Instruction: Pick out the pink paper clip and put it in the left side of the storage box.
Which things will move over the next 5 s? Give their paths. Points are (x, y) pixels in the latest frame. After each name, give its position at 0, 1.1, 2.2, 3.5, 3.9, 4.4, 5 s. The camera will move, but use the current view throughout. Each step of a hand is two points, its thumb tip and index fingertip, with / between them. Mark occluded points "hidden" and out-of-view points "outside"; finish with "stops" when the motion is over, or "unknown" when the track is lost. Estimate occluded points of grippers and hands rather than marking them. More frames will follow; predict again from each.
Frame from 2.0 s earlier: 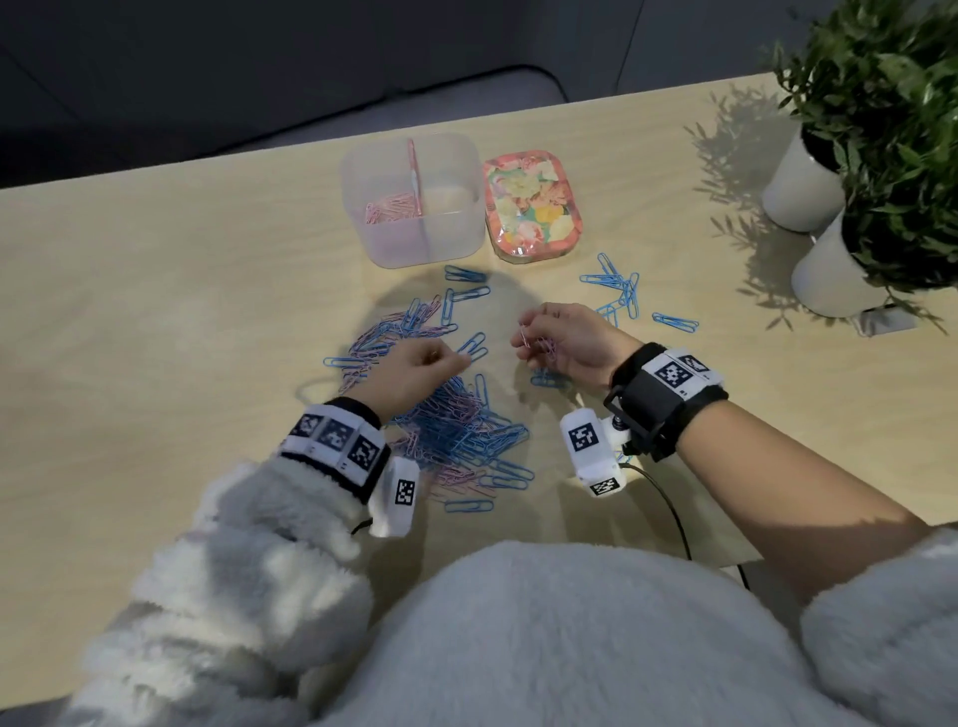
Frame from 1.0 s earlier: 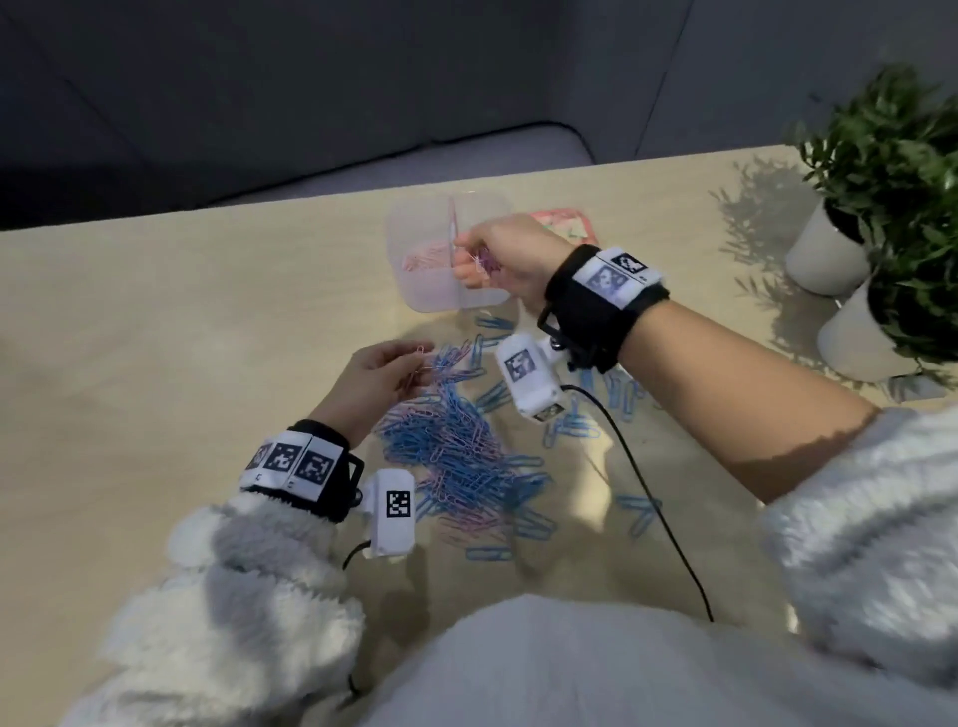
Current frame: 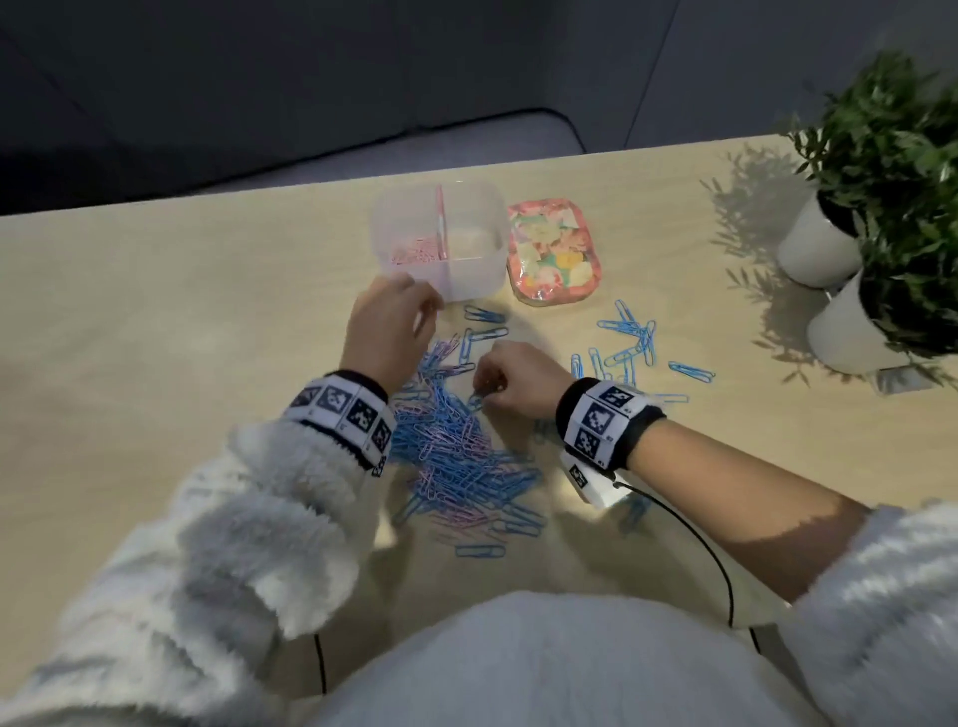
bunch of pink paper clips: hidden (444, 376) (444, 376) (480, 391) (425, 261) hidden hidden
left hand: (433, 305)/(437, 302) (412, 362)/(414, 358) (384, 348)/(388, 368) (405, 222)/(402, 227) (396, 222)/(396, 209) (401, 400)/(399, 390) (407, 393)/(401, 389)
right hand: (486, 398)/(480, 392) (493, 360)/(485, 360) (488, 349)/(487, 351) (488, 377)/(492, 371) (431, 264)/(432, 266) (439, 388)/(422, 383) (458, 343)/(454, 335)

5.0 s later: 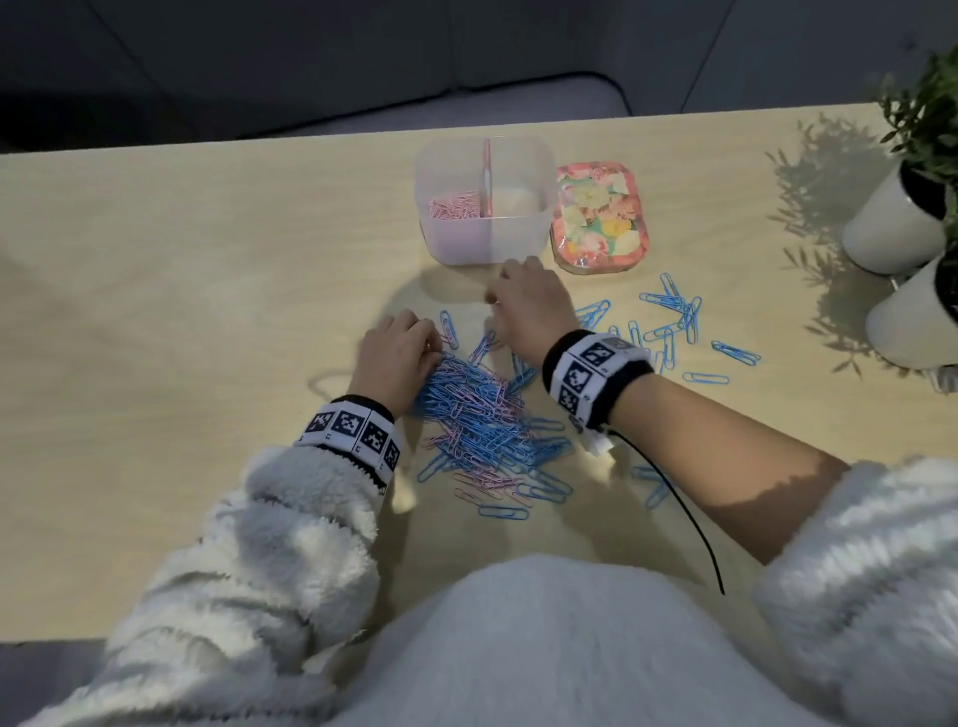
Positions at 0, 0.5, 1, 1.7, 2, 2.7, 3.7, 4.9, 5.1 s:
bunch of pink paper clips: hidden hidden hidden hidden hidden hidden (524, 374) (592, 384) (604, 386)
left hand: (440, 351)/(434, 347) (434, 310)/(436, 307) (463, 321)/(461, 313) (450, 315)/(457, 322) (495, 332)/(479, 346) (488, 334)/(472, 328) (449, 365)/(443, 359) (525, 364)/(516, 359) (536, 399)/(524, 388)
right hand: (495, 304)/(490, 296) (474, 316)/(480, 316) (524, 315)/(516, 314) (497, 341)/(506, 336) (523, 338)/(524, 334) (545, 383)/(542, 376) (540, 366)/(532, 366) (603, 353)/(585, 360) (596, 354)/(598, 367)

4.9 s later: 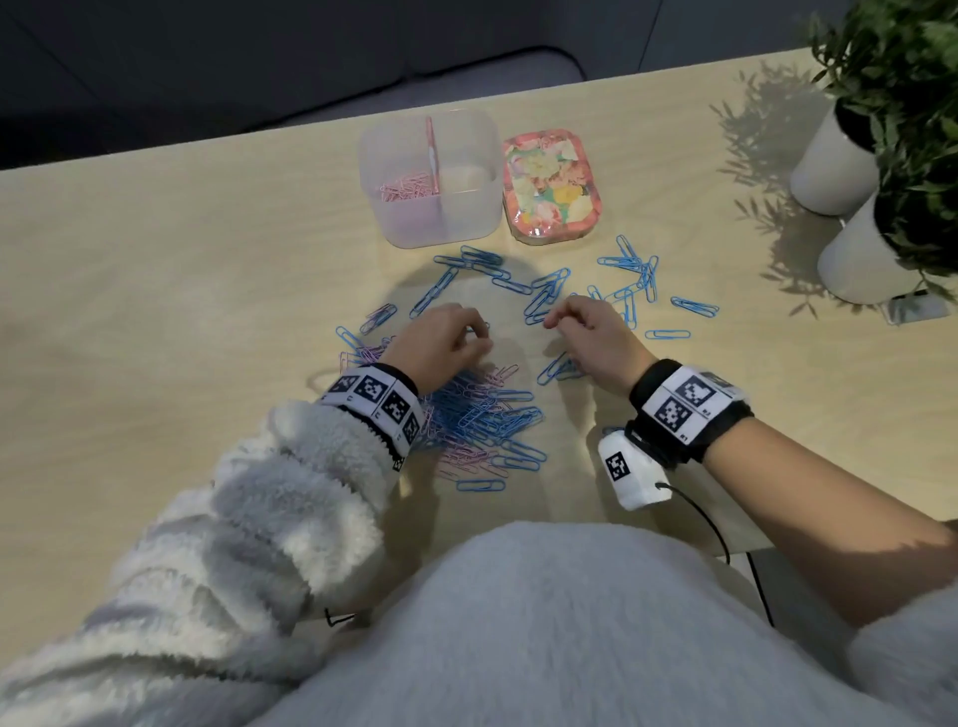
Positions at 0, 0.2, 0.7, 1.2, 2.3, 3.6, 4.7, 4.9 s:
bunch of pink paper clips: (555, 351) (567, 352) hidden hidden (391, 191) hidden hidden hidden
left hand: (489, 338)/(481, 335) (504, 372)/(492, 363) (414, 302)/(429, 307) (414, 253)/(411, 267) (330, 406)/(329, 398) (325, 355)/(330, 358) (315, 361)/(316, 360) (366, 364)/(349, 359)
right hand: (565, 319)/(547, 329) (558, 321)/(558, 333) (480, 364)/(494, 365) (512, 361)/(515, 366) (397, 155)/(379, 160) (479, 334)/(472, 340) (422, 322)/(415, 317) (375, 339)/(374, 337)

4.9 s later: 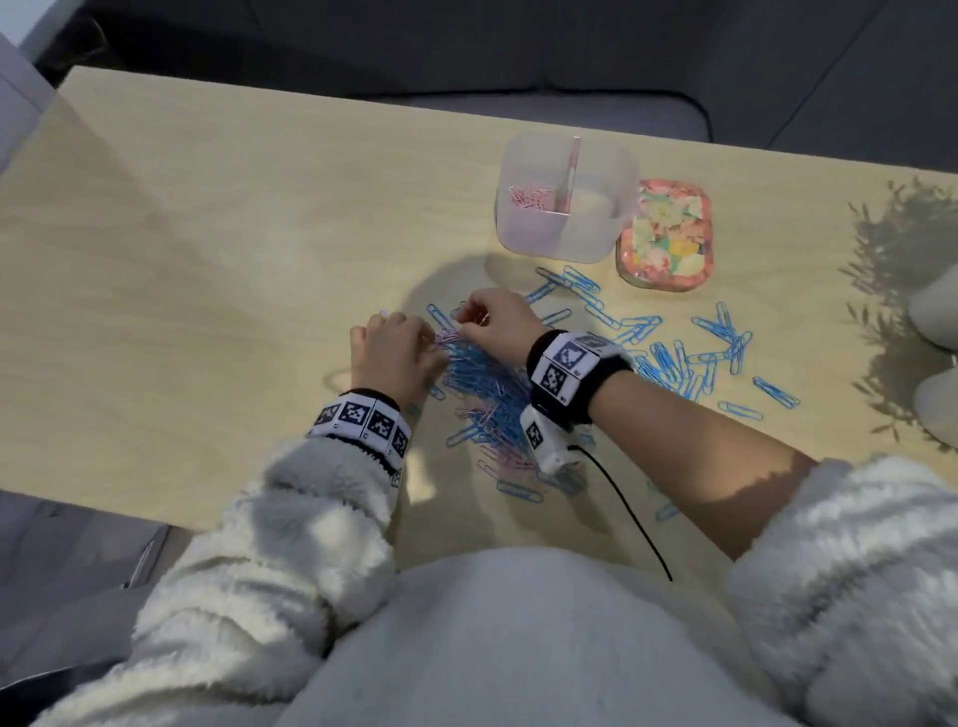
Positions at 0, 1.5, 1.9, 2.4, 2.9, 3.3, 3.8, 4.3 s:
bunch of pink paper clips: hidden (550, 327) (542, 329) (531, 330) (521, 332) hidden hidden hidden
pink paper clip: (470, 303) (470, 303) (472, 296) hidden hidden hidden (404, 321) hidden
blue paper clip: hidden (462, 295) (443, 279) (437, 279) stops
left hand: (448, 346)/(433, 335) (451, 296)/(447, 298) (461, 288)/(457, 277) (463, 301)/(455, 303) (453, 285)/(434, 303) (431, 305)/(423, 317) (404, 313)/(420, 312) (440, 319)/(423, 321)
right hand: (465, 326)/(462, 323) (527, 299)/(528, 309) (479, 331)/(479, 328) (492, 353)/(493, 356) (507, 304)/(504, 315) (464, 324)/(467, 325) (439, 359)/(454, 354) (511, 312)/(515, 321)

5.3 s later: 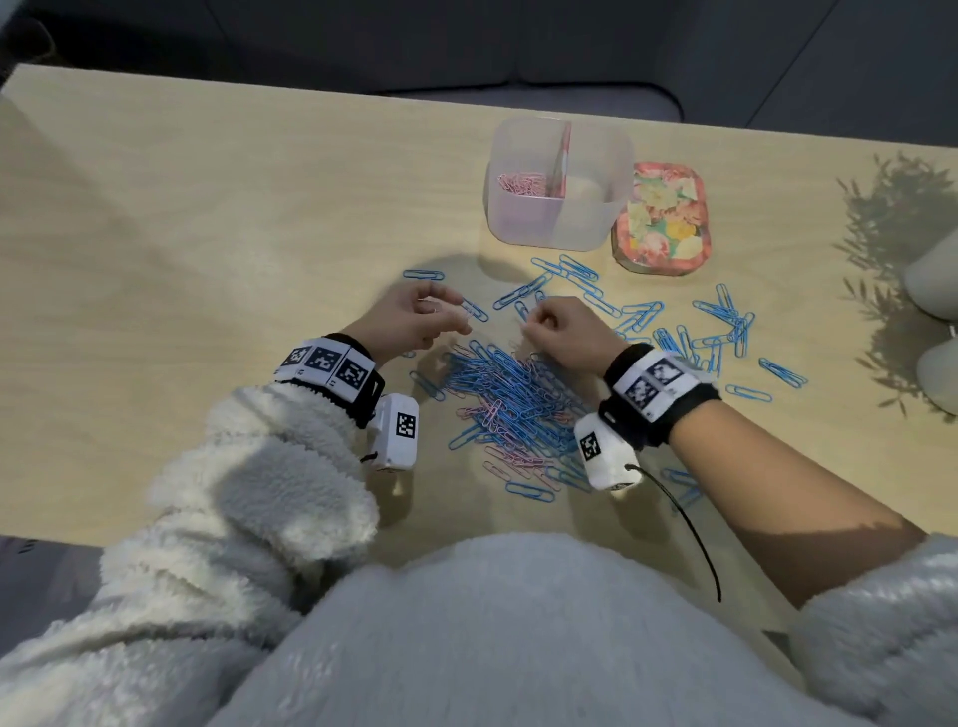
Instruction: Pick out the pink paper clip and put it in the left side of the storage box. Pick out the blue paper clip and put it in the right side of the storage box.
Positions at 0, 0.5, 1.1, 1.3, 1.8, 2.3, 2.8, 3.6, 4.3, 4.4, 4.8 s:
bunch of pink paper clips: hidden (560, 338) (548, 254) (544, 224) (537, 179) hidden hidden hidden hidden hidden hidden
bunch of blue paper clips: (518, 397) (518, 397) (518, 397) (518, 397) (518, 397) (518, 397) (499, 418) (540, 436) stops
left hand: (461, 321)/(463, 307) (462, 323)/(457, 326) (463, 353)/(454, 353) (458, 327)/(450, 334) (512, 159)/(512, 165) (531, 140)/(537, 153) (409, 403)/(406, 393) (465, 382)/(460, 363) (456, 370)/(450, 367) (460, 368)/(450, 363) (451, 378)/(458, 374)
right hand: (527, 325)/(529, 334) (550, 301)/(543, 319) (520, 320)/(527, 335) (539, 209)/(540, 211) (560, 102)/(547, 121) (599, 210)/(583, 205) (458, 386)/(455, 357) (492, 373)/(478, 369) (547, 334)/(532, 337) (525, 345)/(525, 360) (507, 372)/(516, 386)

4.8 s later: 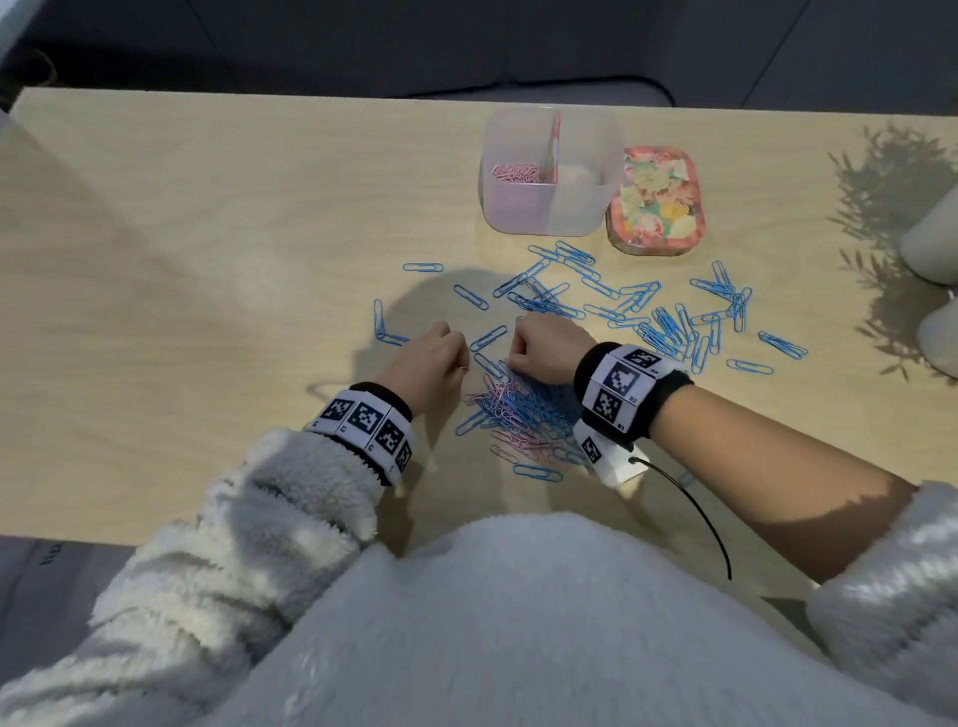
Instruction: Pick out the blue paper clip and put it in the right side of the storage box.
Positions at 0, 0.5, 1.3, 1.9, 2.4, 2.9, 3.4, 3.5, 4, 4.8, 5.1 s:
bunch of pink paper clips: hidden hidden (504, 374) (506, 353) (507, 334) hidden hidden hidden hidden hidden hidden
left hand: (455, 365)/(461, 362) (471, 362)/(469, 377) (461, 377)/(453, 378) (453, 342)/(462, 347) (497, 331)/(496, 336) (490, 346)/(479, 362) (473, 388)/(473, 383) (488, 392)/(480, 386) (517, 407)/(510, 400) (517, 455)/(525, 421) (517, 428)/(524, 423)
right hand: (509, 358)/(519, 370) (515, 345)/(519, 362) (493, 385)/(485, 376) (550, 303)/(550, 315) (492, 349)/(508, 368) (552, 280)/(561, 285) (546, 377)/(556, 386) (549, 381)/(557, 389) (591, 383)/(569, 392) (544, 452)/(538, 436) (542, 428)/(536, 421)

